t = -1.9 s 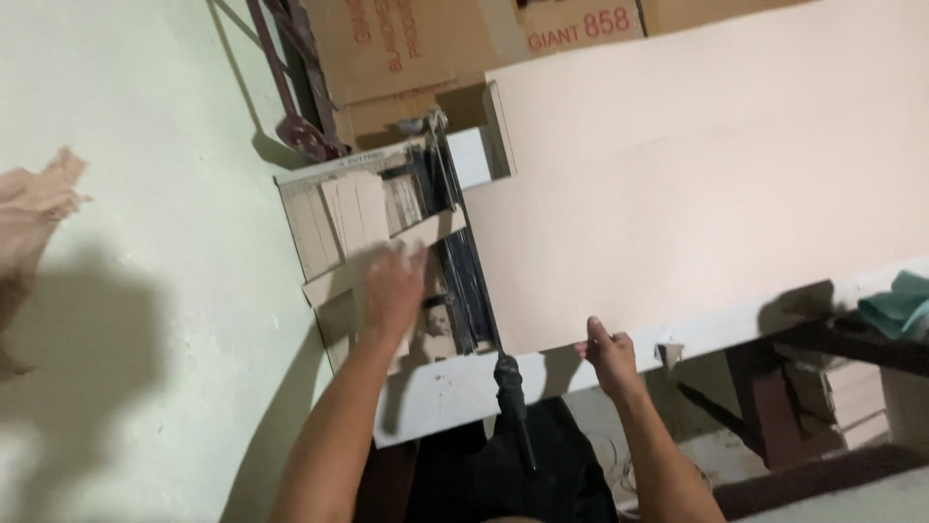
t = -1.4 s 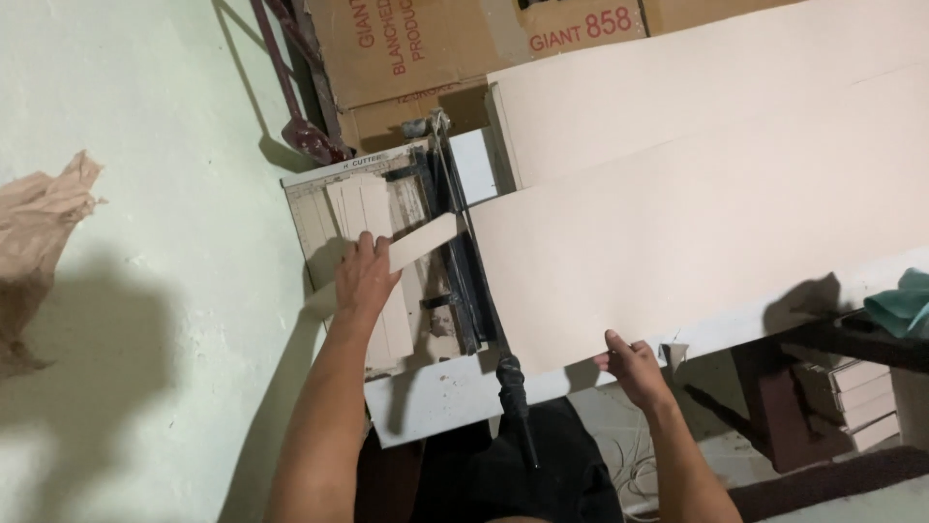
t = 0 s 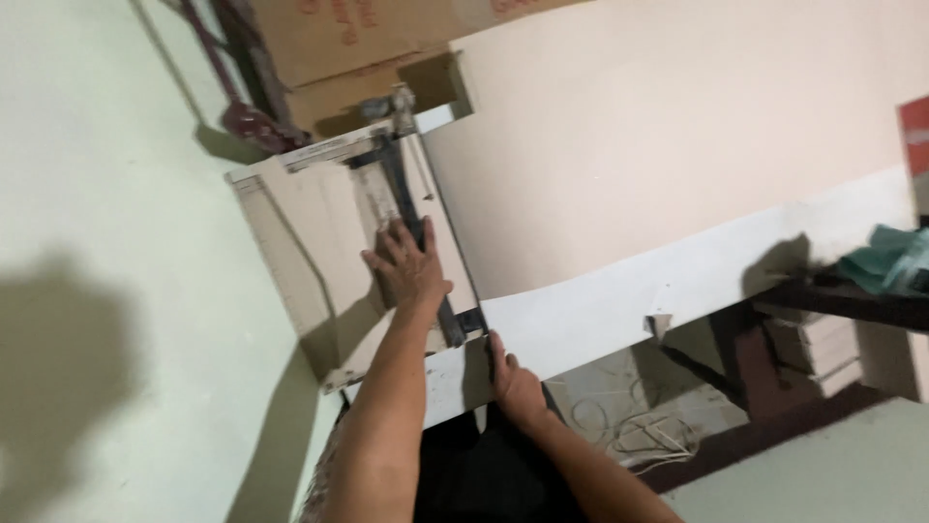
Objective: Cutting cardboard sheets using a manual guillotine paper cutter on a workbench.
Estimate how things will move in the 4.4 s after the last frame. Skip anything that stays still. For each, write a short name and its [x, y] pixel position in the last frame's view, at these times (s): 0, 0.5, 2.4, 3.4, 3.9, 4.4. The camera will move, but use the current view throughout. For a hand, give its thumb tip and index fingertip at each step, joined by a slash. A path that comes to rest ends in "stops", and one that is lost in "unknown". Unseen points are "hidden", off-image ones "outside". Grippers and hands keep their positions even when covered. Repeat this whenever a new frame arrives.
large beige cardboard sheet: [675, 160] [675, 160] [669, 146] [639, 162] stops
narrow cardboard strip: [443, 240] [424, 251] hidden hidden hidden hidden
narrow cardboard strip: hidden hidden [398, 250] [338, 241] hidden hidden
narrow cardboard strip: hidden hidden hidden hidden [437, 229] [424, 249]
left hand: [452, 288]/[423, 219] [456, 324]/[451, 333] [437, 345]/[431, 354] [452, 289]/[426, 226] [452, 290]/[424, 223] [451, 337]/[450, 344]
right hand: [499, 388]/[496, 335] [557, 276]/[571, 279] [569, 256]/[566, 278] [527, 279]/[528, 310] [495, 378]/[500, 332] [558, 269]/[569, 277]

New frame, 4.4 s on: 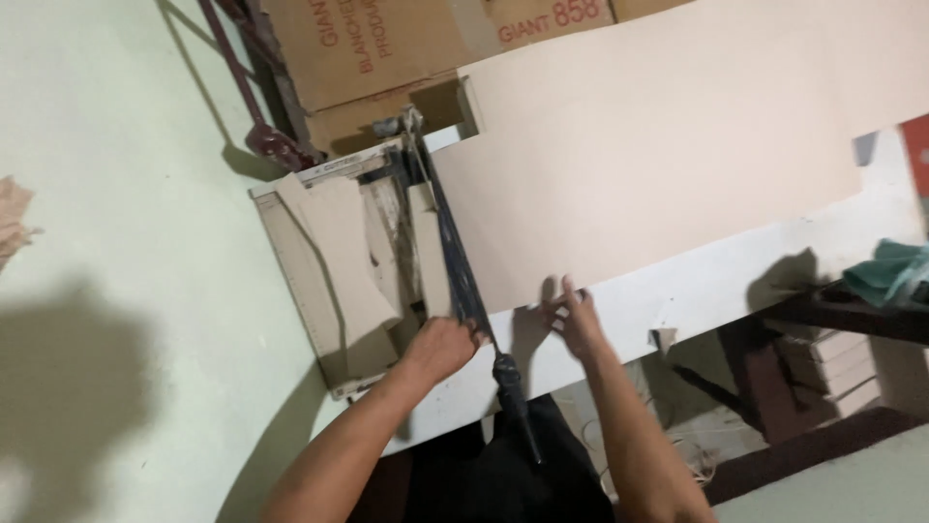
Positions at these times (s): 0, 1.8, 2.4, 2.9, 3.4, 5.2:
large beige cardboard sheet: [646, 177] [642, 178] [617, 178] [625, 176] [625, 176] [626, 184]
narrow cardboard strip: hidden [397, 259] [356, 247] hidden hidden hidden
narrow cardboard strip: hidden hidden hidden [443, 232] [429, 258] hidden
left hand: [455, 343]/[454, 350] [442, 348]/[442, 355] [463, 296]/[435, 234] [457, 299]/[434, 234] [474, 338]/[464, 345] [451, 351]/[440, 358]
right hand: [560, 278]/[572, 288] [545, 272]/[553, 286] [509, 297]/[511, 319] [499, 381]/[503, 339] [548, 289]/[552, 296] [561, 274]/[567, 282]

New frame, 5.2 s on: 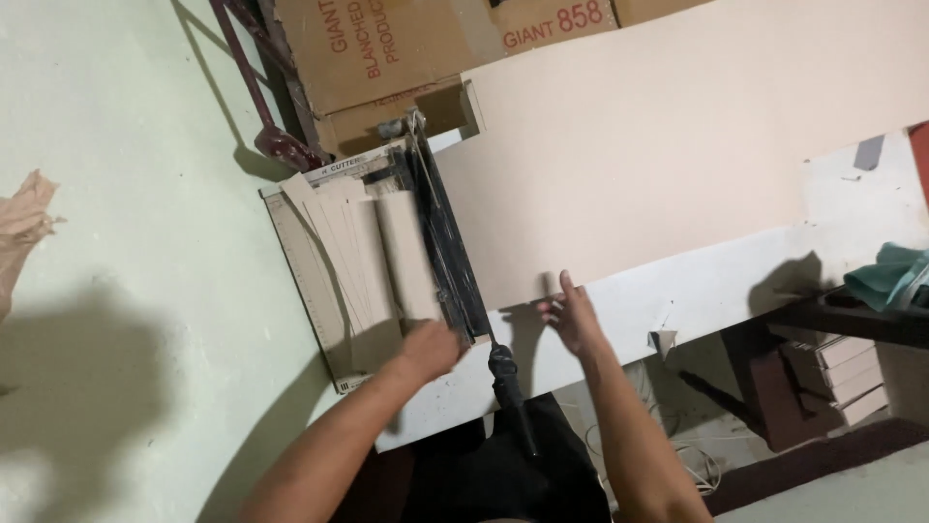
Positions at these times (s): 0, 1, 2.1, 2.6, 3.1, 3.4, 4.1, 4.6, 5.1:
large beige cardboard sheet: [624, 189] [590, 185] [596, 188] [596, 188] [611, 201] [595, 223] [588, 199] [588, 199] [576, 219]
narrow cardboard strip: [408, 261] [366, 259] hidden hidden hidden hidden hidden hidden hidden
narrow cardboard strip: hidden hidden hidden [442, 239] [387, 263] [364, 249] hidden hidden hidden
narrow cardboard strip: hidden hidden hidden hidden hidden hidden [442, 248] [429, 253] [361, 254]
left hand: [450, 350]/[439, 357] [455, 291]/[429, 239] [458, 297]/[434, 230] [456, 296]/[435, 236] [425, 349]/[418, 355] [437, 304]/[434, 283] [454, 296]/[432, 232] [460, 337]/[454, 348] [457, 300]/[440, 243]
right hand: [559, 276]/[565, 285] [516, 287]/[504, 305] [487, 389]/[498, 346] [490, 390]/[501, 343] [564, 279]/[570, 292] [538, 310]/[535, 326] [493, 385]/[499, 341] [552, 287]/[552, 297] [522, 303]/[520, 319]

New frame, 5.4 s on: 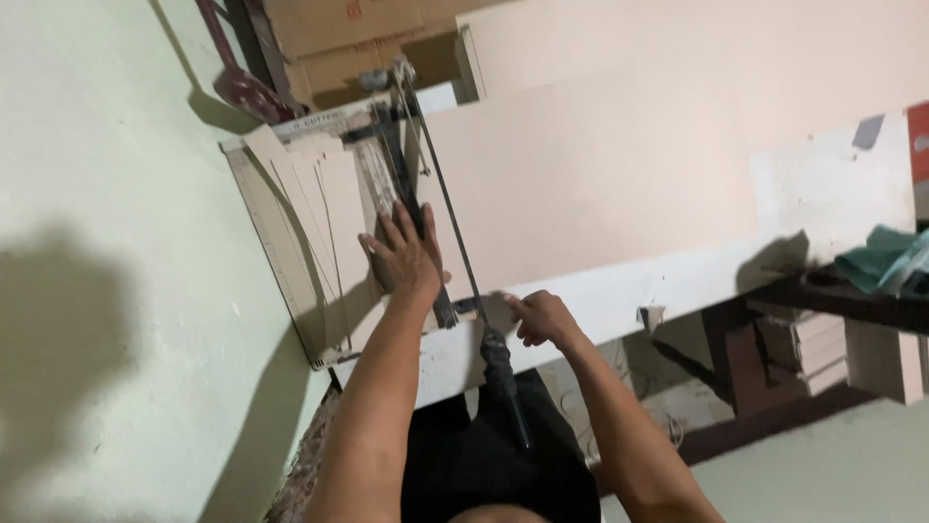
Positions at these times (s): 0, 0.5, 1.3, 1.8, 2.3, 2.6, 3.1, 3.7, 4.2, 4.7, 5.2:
large beige cardboard sheet: [588, 177] [580, 180] [578, 202] [572, 173] [572, 173] [572, 173] [754, 177] [722, 168] [609, 112] [601, 201] [559, 172]
narrow cardboard strip: hidden [437, 224] [343, 224] [343, 227] hidden hidden hidden hidden hidden hidden hidden
narrow cardboard strip: hidden hidden hidden hidden [441, 213] [430, 225] [336, 221] hidden hidden hidden hidden
left hand: [449, 282]/[424, 213] [446, 278]/[424, 208] [408, 292]/[421, 267] [446, 275]/[423, 214] [452, 274]/[440, 214] [456, 304]/[461, 304] [396, 281]/[361, 245] [369, 237]/[302, 212] [409, 344]/[372, 308] [419, 337]/[407, 306] [447, 264]/[428, 211]
right hand: [511, 294]/[510, 316] [486, 371]/[497, 324] [531, 288]/[528, 305] [503, 307]/[509, 308] [484, 384]/[509, 323] [564, 290]/[572, 284] [810, 262]/[830, 264] [745, 66]/outside [621, 213]/[623, 223] [559, 300]/[564, 305] [490, 275]/[488, 289]

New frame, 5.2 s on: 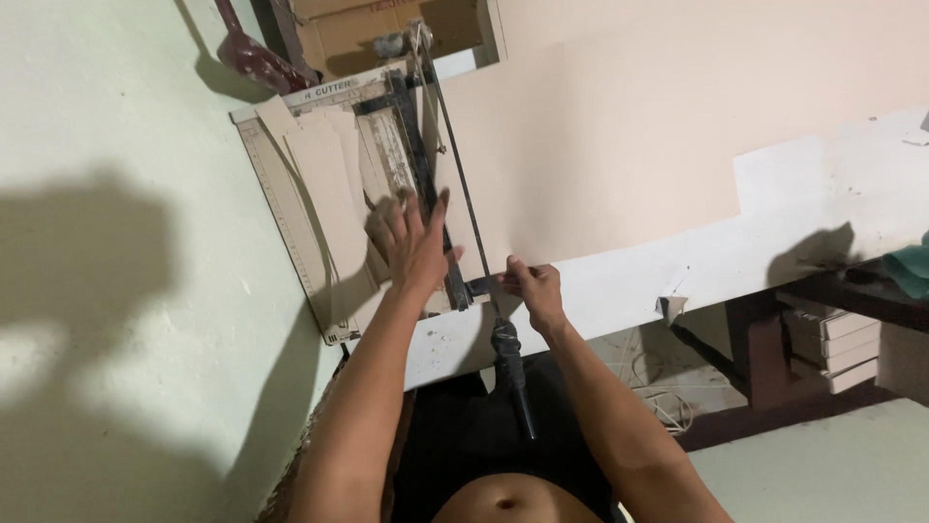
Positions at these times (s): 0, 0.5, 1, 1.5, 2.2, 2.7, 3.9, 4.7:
large beige cardboard sheet: [588, 150] [585, 145] [585, 145] [600, 170] [575, 155] stops
narrow cardboard strip: hidden hidden [451, 181] [349, 195] [345, 188] hidden hidden hidden
narrow cardboard strip: hidden hidden hidden hidden hidden [451, 185] [361, 188] hidden
left hand: [463, 247]/[444, 190] [462, 246]/[438, 171] [465, 247]/[460, 190] [396, 298]/[397, 292] [465, 262]/[438, 187] [456, 216]/[471, 204] [463, 256]/[441, 191] [445, 306]/[438, 304]
right hand: [507, 258]/[504, 272] [504, 296]/[513, 286] [490, 363]/[522, 311] [577, 254]/[581, 265] [505, 338]/[519, 288] [507, 363]/[521, 314] [508, 320]/[524, 286] [572, 241]/[578, 247]

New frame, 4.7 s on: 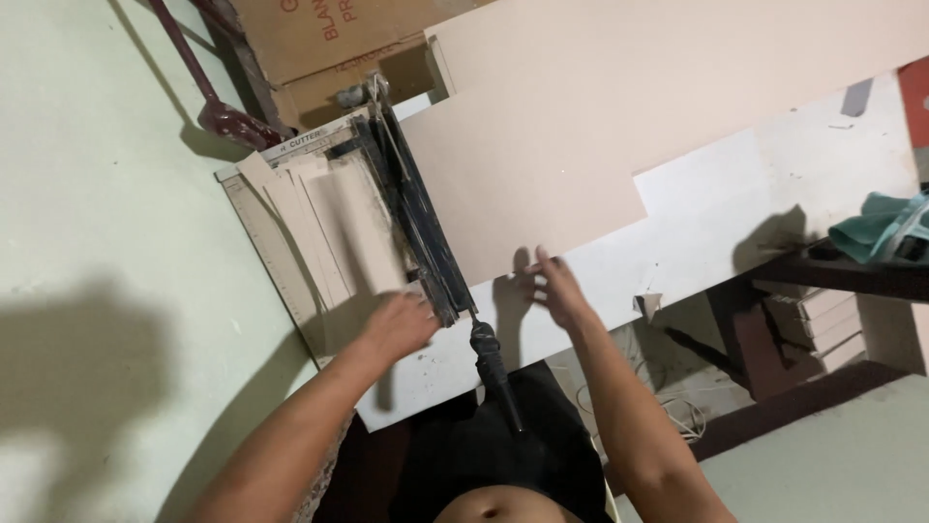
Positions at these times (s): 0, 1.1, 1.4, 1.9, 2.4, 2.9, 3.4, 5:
large beige cardboard sheet: [523, 180] [509, 186] [509, 186] [519, 200] [498, 173] [510, 182] [505, 183] [493, 179]
narrow cardboard strip: [373, 235] [331, 234] [331, 234] hidden hidden hidden hidden hidden
narrow cardboard strip: hidden [425, 225] [421, 207] [333, 238] [330, 231] [330, 231] hidden hidden
narrow cardboard strip: hidden hidden hidden hidden hidden [422, 215] [342, 234] [331, 237]
left hand: [426, 330]/[419, 329] [442, 272]/[411, 210] [452, 288]/[450, 258] [395, 321]/[401, 314] [439, 274]/[407, 221] [439, 273]/[420, 211] [395, 320]/[402, 327] [433, 321]/[431, 329]
right hand: [534, 253]/[544, 260] [495, 368]/[492, 318] [490, 379]/[509, 320] [536, 263]/[543, 266] [502, 274]/[501, 296] [484, 372]/[495, 320] [536, 245]/[538, 256] [521, 270]/[533, 264]

